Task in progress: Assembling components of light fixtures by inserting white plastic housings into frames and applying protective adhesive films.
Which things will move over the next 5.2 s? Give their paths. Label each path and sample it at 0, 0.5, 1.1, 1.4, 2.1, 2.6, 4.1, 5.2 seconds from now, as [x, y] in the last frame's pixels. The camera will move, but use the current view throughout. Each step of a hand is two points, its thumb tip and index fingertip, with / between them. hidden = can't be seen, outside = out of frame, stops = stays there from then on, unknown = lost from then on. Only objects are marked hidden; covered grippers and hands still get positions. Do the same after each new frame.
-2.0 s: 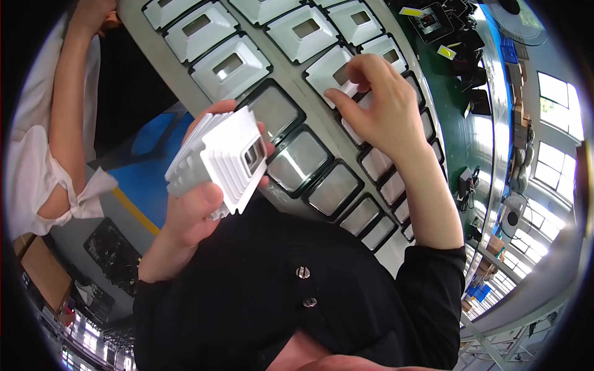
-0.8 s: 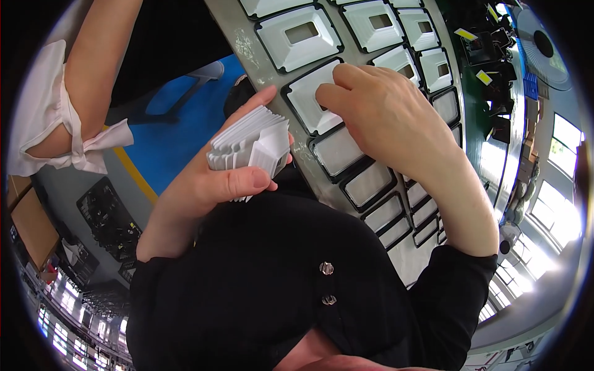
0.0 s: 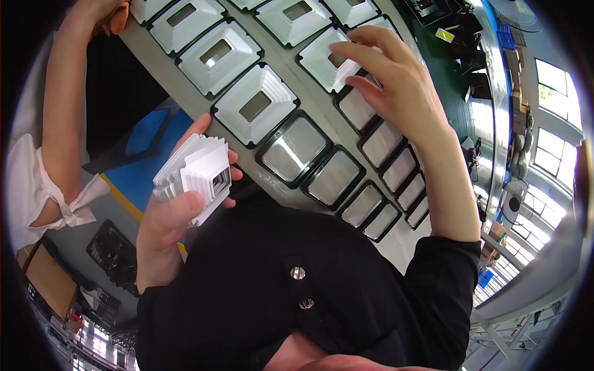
stack of white plastic housings: [195, 178] [194, 180] [197, 184] [203, 213] [287, 260] [260, 207] [307, 231] [300, 273]
white plastic housing: [332, 59] [327, 59] [318, 52] [321, 55] [337, 69] stops
white plastic housing: hidden hidden hidden hidden [308, 190] [386, 83] [400, 76] [400, 76]
left hand: [198, 202]/[207, 123] [200, 206]/[205, 125] [211, 212]/[203, 127] [202, 250]/[208, 139] [294, 303]/[310, 176] [280, 271]/[271, 138] [339, 270]/[357, 183] [322, 313]/[343, 209]
right hand: [355, 76]/[342, 51] [336, 71]/[334, 52] [323, 68]/[312, 50] [320, 78]/[318, 52] [357, 273]/[363, 272] [427, 108]/[423, 97] [324, 237]/[323, 194] [321, 288]/[337, 248]

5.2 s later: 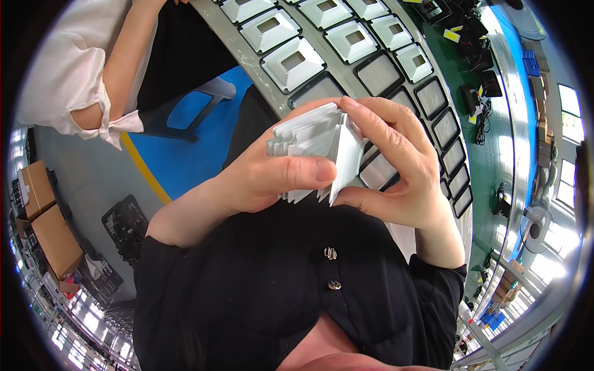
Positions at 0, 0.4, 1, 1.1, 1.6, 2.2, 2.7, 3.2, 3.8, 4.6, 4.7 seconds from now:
stack of white plastic housings: [314, 150] [315, 155] [314, 154] [312, 153] [304, 165] [322, 182] [300, 226] [274, 204] [279, 208] [282, 245] [282, 247]
white plastic housing: hidden hidden hidden hidden hidden hidden [354, 241] [383, 145] [384, 142] [395, 147] [395, 147]
left hand: [331, 172]/[353, 107] [332, 178]/[350, 104] [342, 193]/[335, 100] [342, 193]/[335, 101] [317, 188]/[316, 111] [315, 208]/[335, 122] [283, 252]/[316, 169] [254, 229]/[284, 149] [265, 235]/[293, 148] [301, 279]/[293, 186] [302, 279]/[292, 189]
right hand: [336, 200]/[344, 106] [343, 192]/[343, 112] [353, 180]/[339, 121] [352, 178]/[335, 119] [354, 174]/[344, 131] [358, 212]/[374, 180] [371, 241]/[369, 242] [405, 150]/[397, 146] [398, 152]/[394, 140] [310, 279]/[320, 257] [306, 282]/[320, 259]

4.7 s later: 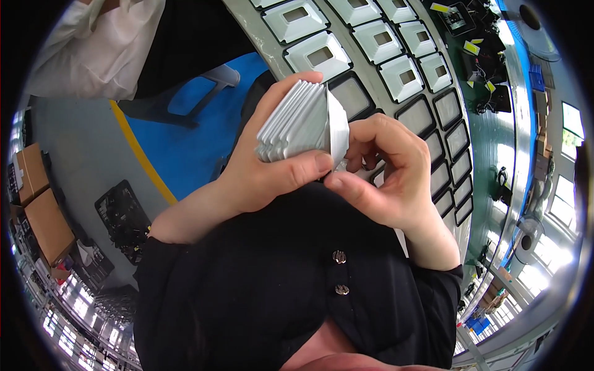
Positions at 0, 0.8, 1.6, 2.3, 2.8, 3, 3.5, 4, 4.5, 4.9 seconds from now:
stack of white plastic housings: [302, 125] [307, 131] [306, 134] [266, 129] [249, 136] [278, 118] [288, 112] [307, 119] [349, 128] [347, 119]
white plastic housing: [338, 128] [345, 133] [356, 148] [381, 131] [330, 113] [347, 104] [351, 98] [360, 104] stops
white plastic housing: hidden hidden hidden hidden hidden hidden hidden hidden [460, 136] [452, 123]
left hand: [324, 160]/[316, 78] [339, 171]/[319, 77] [344, 169]/[331, 87] [265, 128]/[285, 80] [252, 142]/[276, 88] [283, 122]/[298, 81] [297, 118]/[306, 80] [309, 118]/[331, 82] [348, 121]/[362, 95] [353, 115]/[347, 92]
right hand: [325, 180]/[343, 147] [340, 175]/[351, 149] [349, 181]/[360, 167] [367, 160]/[383, 145] [323, 132]/[342, 129] [340, 118]/[356, 120] [345, 107]/[359, 107] [350, 154]/[353, 133] [466, 155]/[467, 146] [465, 138]/[462, 130]

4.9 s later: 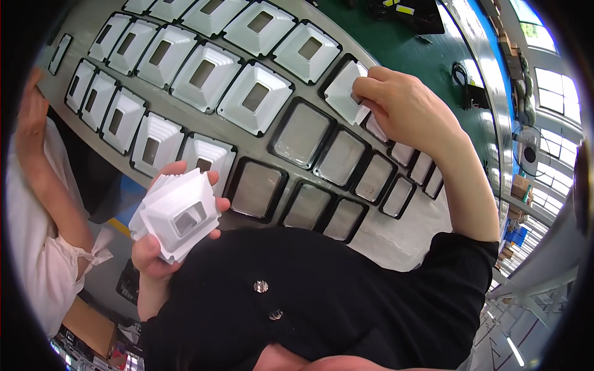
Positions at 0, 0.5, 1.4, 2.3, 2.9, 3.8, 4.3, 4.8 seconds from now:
stack of white plastic housings: [176, 215] [178, 204] [217, 248] [200, 202] [214, 210] [244, 215] [239, 288] [233, 303]
white plastic housing: [352, 92] [345, 85] [370, 95] stops
white plastic housing: hidden hidden [236, 248] [310, 144] [317, 147] [331, 139] stops
left hand: [153, 241]/[186, 159] [157, 229]/[185, 153] [227, 297]/[233, 178] [193, 234]/[215, 150] [212, 242]/[224, 157] [238, 251]/[264, 157] [228, 324]/[271, 224] [233, 335]/[258, 246]
right hand: [377, 102]/[368, 96] [370, 93]/[362, 88] [265, 259]/[256, 254] [340, 156]/[331, 147] [345, 160]/[339, 151] [366, 182]/[364, 128] [278, 286]/[237, 263] [269, 309]/[231, 296]

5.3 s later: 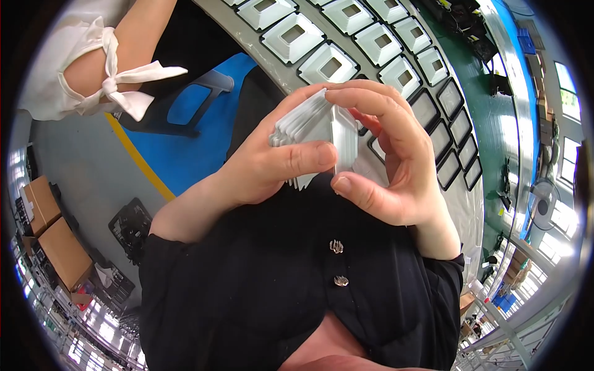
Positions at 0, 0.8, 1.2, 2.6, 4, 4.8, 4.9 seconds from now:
stack of white plastic housings: [311, 134] [325, 136] [324, 138] [323, 136] [322, 136] [324, 131] [323, 131]
left hand: [329, 148]/[340, 91] [342, 159]/[347, 95] [344, 177]/[351, 99] [330, 151]/[344, 91] [343, 170]/[344, 98] [329, 156]/[335, 89] [326, 154]/[334, 91]
right hand: [336, 187]/[336, 95] [345, 192]/[350, 98] [345, 199]/[352, 100] [360, 168]/[386, 94] [352, 181]/[364, 103] [365, 172]/[370, 115] [378, 164]/[381, 113]

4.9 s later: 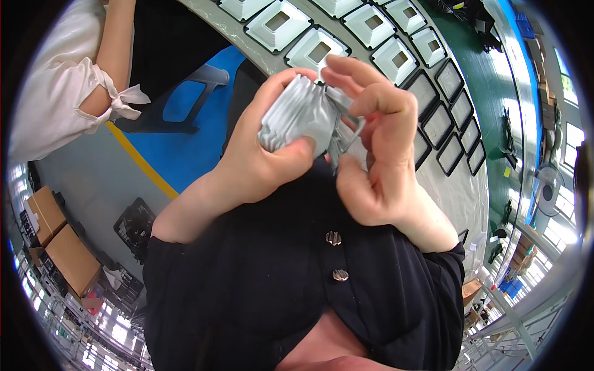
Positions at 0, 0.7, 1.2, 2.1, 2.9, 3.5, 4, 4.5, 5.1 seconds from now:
stack of white plastic housings: [300, 119] [298, 125] [296, 106] [284, 119] [294, 137] [313, 122] [360, 121] [331, 171] [284, 121]
white plastic housing: hidden hidden hidden hidden hidden hidden [382, 134] [368, 176] [362, 102]
left hand: [305, 142]/[312, 78] [321, 157]/[318, 86] [311, 125]/[324, 74] [311, 134]/[317, 82] [312, 169]/[314, 90] [332, 158]/[328, 85] [357, 139]/[379, 87] [336, 151]/[378, 164] [282, 121]/[315, 96]
right hand: [361, 150]/[356, 96] [336, 159]/[343, 96] [332, 139]/[342, 84] [310, 158]/[325, 107] [330, 174]/[332, 138] [350, 155]/[346, 141] [391, 154]/[411, 139] [390, 196]/[395, 187] [364, 121]/[371, 120]

